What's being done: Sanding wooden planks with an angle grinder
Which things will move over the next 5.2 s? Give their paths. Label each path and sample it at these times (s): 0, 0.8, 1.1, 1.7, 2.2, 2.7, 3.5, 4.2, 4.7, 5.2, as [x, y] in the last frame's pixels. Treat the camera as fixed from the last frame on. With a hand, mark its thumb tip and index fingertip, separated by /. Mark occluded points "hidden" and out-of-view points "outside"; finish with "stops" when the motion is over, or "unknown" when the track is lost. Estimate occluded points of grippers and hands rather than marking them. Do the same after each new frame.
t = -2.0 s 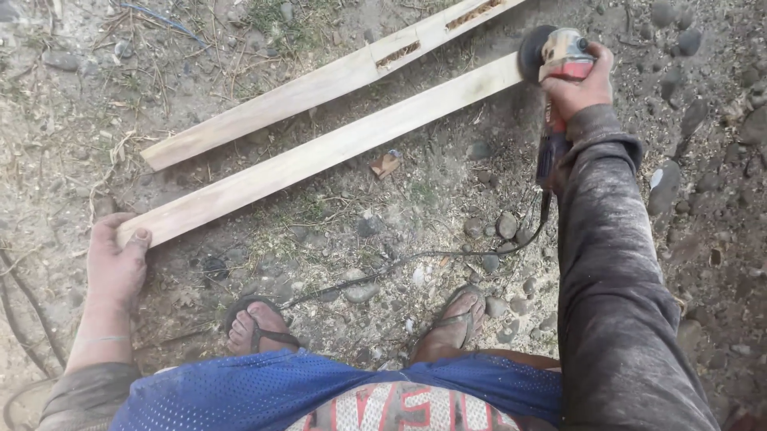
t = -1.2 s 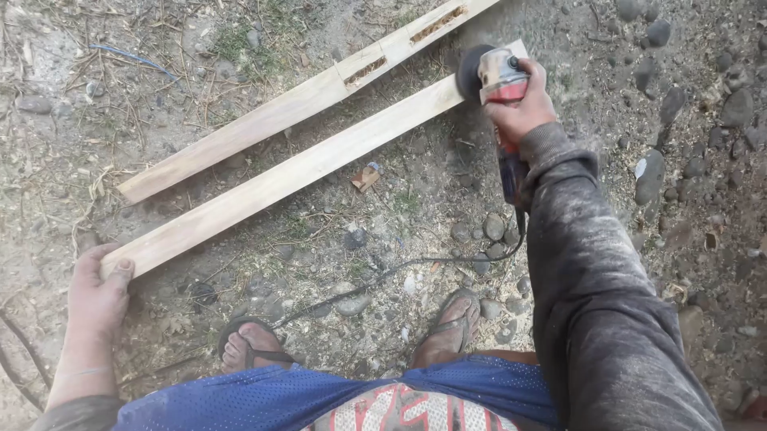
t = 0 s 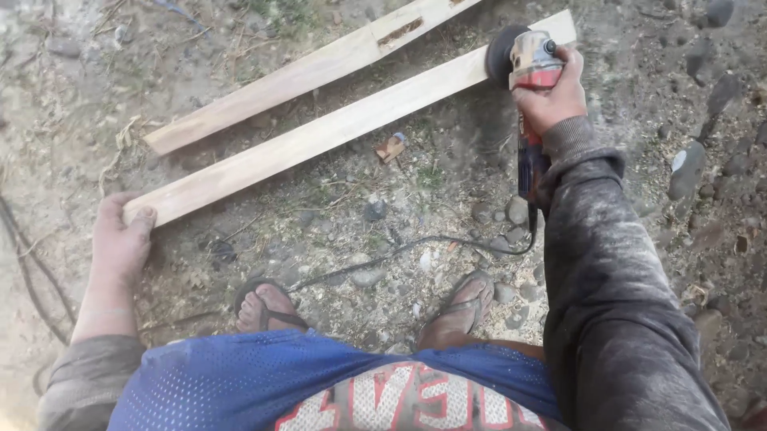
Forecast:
red angle grinder: [536, 69] [438, 119] [516, 112] [290, 202] [175, 244] [194, 233] [613, 64] [408, 169] [243, 246] [249, 235]
pale wooden plank with slots: [354, 120] [342, 129] [339, 132] [335, 128] [308, 148] [333, 128] [353, 134] [339, 147] [302, 170] [309, 156]
left hand: [146, 218]/[138, 201] [155, 220]/[144, 202] [159, 227]/[127, 203] [162, 243]/[150, 214] [168, 247]/[156, 217] [166, 249]/[158, 215] [148, 239]/[138, 210] [151, 255]/[142, 243] [162, 252]/[145, 240] [159, 251]/[139, 237]
right hand: [521, 94]/[558, 51] [440, 148]/[448, 90] [503, 133]/[540, 79] [304, 228]/[288, 176] [212, 264]/[162, 220] [234, 251]/[188, 204] [599, 84]/[644, 40] [414, 197]/[409, 134] [270, 275]/[238, 221] [276, 261]/[250, 204]

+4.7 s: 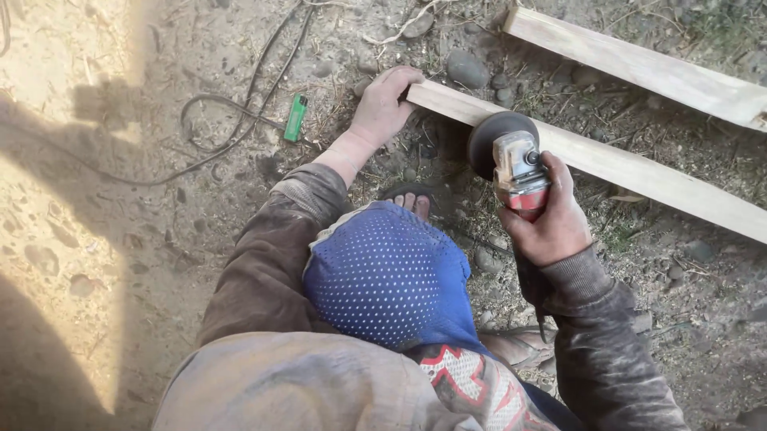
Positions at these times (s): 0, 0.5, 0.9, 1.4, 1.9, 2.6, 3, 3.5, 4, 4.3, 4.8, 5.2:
red angle grinder: [520, 177] [530, 173] [680, 222] [674, 197] [713, 201] outside outside outside outside outside [592, 146] [746, 218]
pale wooden plank with slots: [611, 165] [628, 160] [632, 159] [612, 150] [637, 151] [648, 159] [652, 157] [636, 163] [645, 169] [682, 166] [655, 151] [654, 154]
left hand: [415, 101]/[421, 81] [419, 99]/[423, 75] [423, 97]/[427, 75] [447, 108]/[466, 81] [467, 92]/[472, 78] [474, 87]/[480, 73] [472, 87]/[476, 72] [472, 91]/[477, 76] [474, 90]/[477, 76] [482, 83]/[488, 70] [463, 93]/[469, 80] [478, 90]/[482, 83]
right hand: [508, 216]/[549, 158] [524, 212]/[569, 155] [650, 225]/[725, 205] [644, 211]/[710, 187] [680, 218]/[748, 189] outside outside outside outside outside [579, 176]/[625, 134] [710, 225]/outside

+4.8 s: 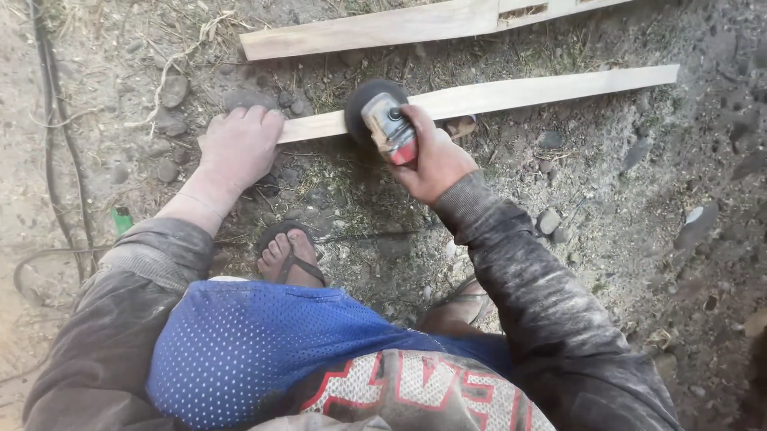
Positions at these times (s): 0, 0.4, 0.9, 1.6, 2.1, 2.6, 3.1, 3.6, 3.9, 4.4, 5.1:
red angle grinder: [391, 132] [547, 121] [390, 152] [301, 172] [456, 148] [489, 153] [367, 212] [269, 218] [397, 189] [602, 172] [628, 164]
pale wooden plank with slots: [455, 102] [450, 107] [419, 118] [397, 123] [444, 117] [425, 130] [428, 151] [433, 140] [446, 133] [442, 132] [452, 128]
left hand: [274, 137]/[269, 125] [279, 131]/[277, 124] [171, 118]/[228, 104] [152, 135]/[211, 118] [238, 165]/[237, 144] [245, 170]/[243, 144] [246, 161]/[251, 161] [245, 156]/[247, 158] [229, 145]/[231, 147] [216, 136]/[218, 134] [257, 153]/[237, 116]
right hand: [397, 161]/[408, 109] [528, 139]/[562, 98] [395, 179]/[403, 123] [322, 200]/[301, 146] [452, 178]/[469, 123] [483, 182]/[507, 126] [377, 236]/[375, 190] [302, 245]/[275, 198] [404, 222]/[406, 167] [582, 192]/[630, 158] [612, 181]/[664, 143]

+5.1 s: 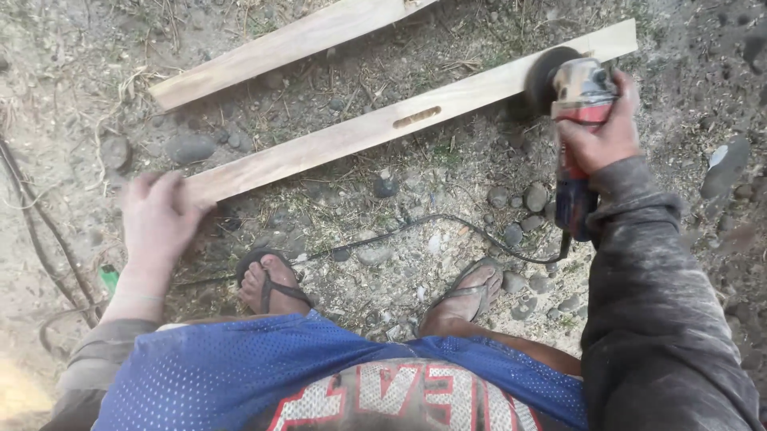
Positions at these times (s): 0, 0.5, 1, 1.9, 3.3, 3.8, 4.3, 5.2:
red angle grinder: [582, 105] [511, 112] [640, 91] [551, 109] [472, 102] [579, 88] [420, 124] [496, 119]
pale wooden plank with slots: [393, 121] [390, 117] [393, 116] [384, 117] [395, 109] [400, 99] [407, 101] [409, 106]
left hand: [208, 202]/[180, 174] [199, 176]/[186, 158] [195, 176]/[187, 159] [189, 177]/[181, 162] [214, 182]/[197, 151] [217, 179]/[192, 140] [228, 186]/[201, 153] [222, 190]/[200, 154]
right hand: [570, 129]/[615, 71] [510, 152]/[535, 87] [614, 111]/[663, 81] [549, 138]/[588, 86] [469, 127]/[494, 78] [545, 102]/[615, 56] [411, 150]/[443, 76] [489, 152]/[513, 99]

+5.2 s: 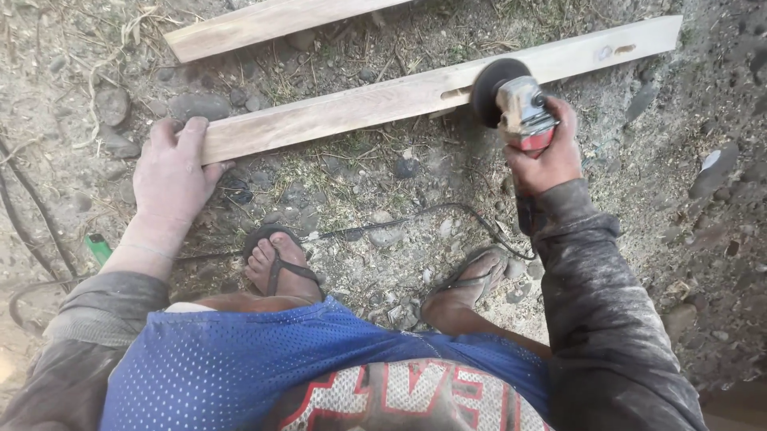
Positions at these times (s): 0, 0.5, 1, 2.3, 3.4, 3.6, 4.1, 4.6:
red angle grinder: [525, 120] [438, 138] [256, 192] [353, 172] [379, 170] [442, 155] [338, 182] [493, 135]
pale wooden plank with slots: [429, 92] [391, 108] [430, 107] [430, 107] [430, 107] [425, 106] [424, 106] [432, 100]
left hand: [219, 164]/[197, 120] [229, 182]/[189, 146] [263, 208]/[293, 210] [348, 189]/[368, 200] [361, 194]/[369, 202] [289, 175]/[258, 143] [234, 184]/[208, 142] [228, 173]/[204, 138]
right hand: [511, 153]/[547, 101] [422, 157]/[451, 103] [270, 228]/[258, 173] [340, 202]/[354, 145] [370, 201]/[392, 140] [438, 189]/[461, 131] [354, 219]/[355, 156] [481, 169]/[509, 114]

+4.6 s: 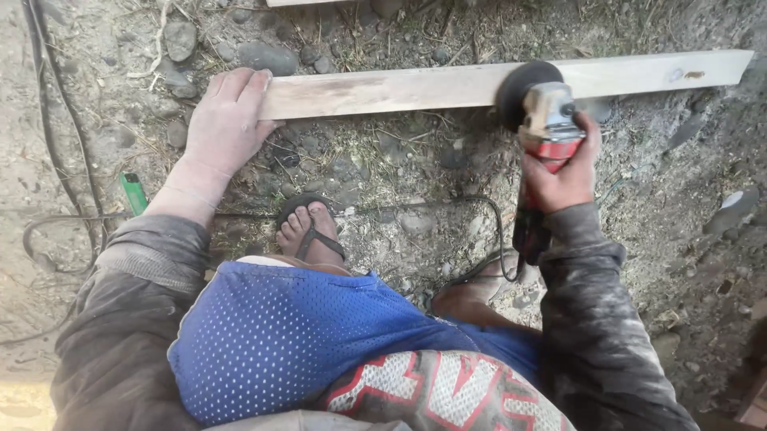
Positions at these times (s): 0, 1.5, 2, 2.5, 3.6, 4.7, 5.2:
red angle grinder: [549, 129] [409, 147] [343, 154] [507, 146] [447, 159] [422, 162] [357, 168]
pale wooden plank with slots: [489, 85] [462, 89] [459, 91] [453, 91] [471, 104] [452, 105] [457, 104]
left hand: [276, 114]/[263, 71] [245, 110]/[240, 75] [238, 105]/[240, 88] [249, 114]/[246, 83] [8, 191]/[30, 190] [234, 116]/[244, 95] [238, 109]/[249, 99]
right hand: [528, 161]/[570, 112] [408, 182]/[425, 128] [360, 190]/[359, 136] [485, 175]/[528, 130] [437, 197]/[464, 147] [424, 198]/[441, 143] [375, 200]/[372, 148]

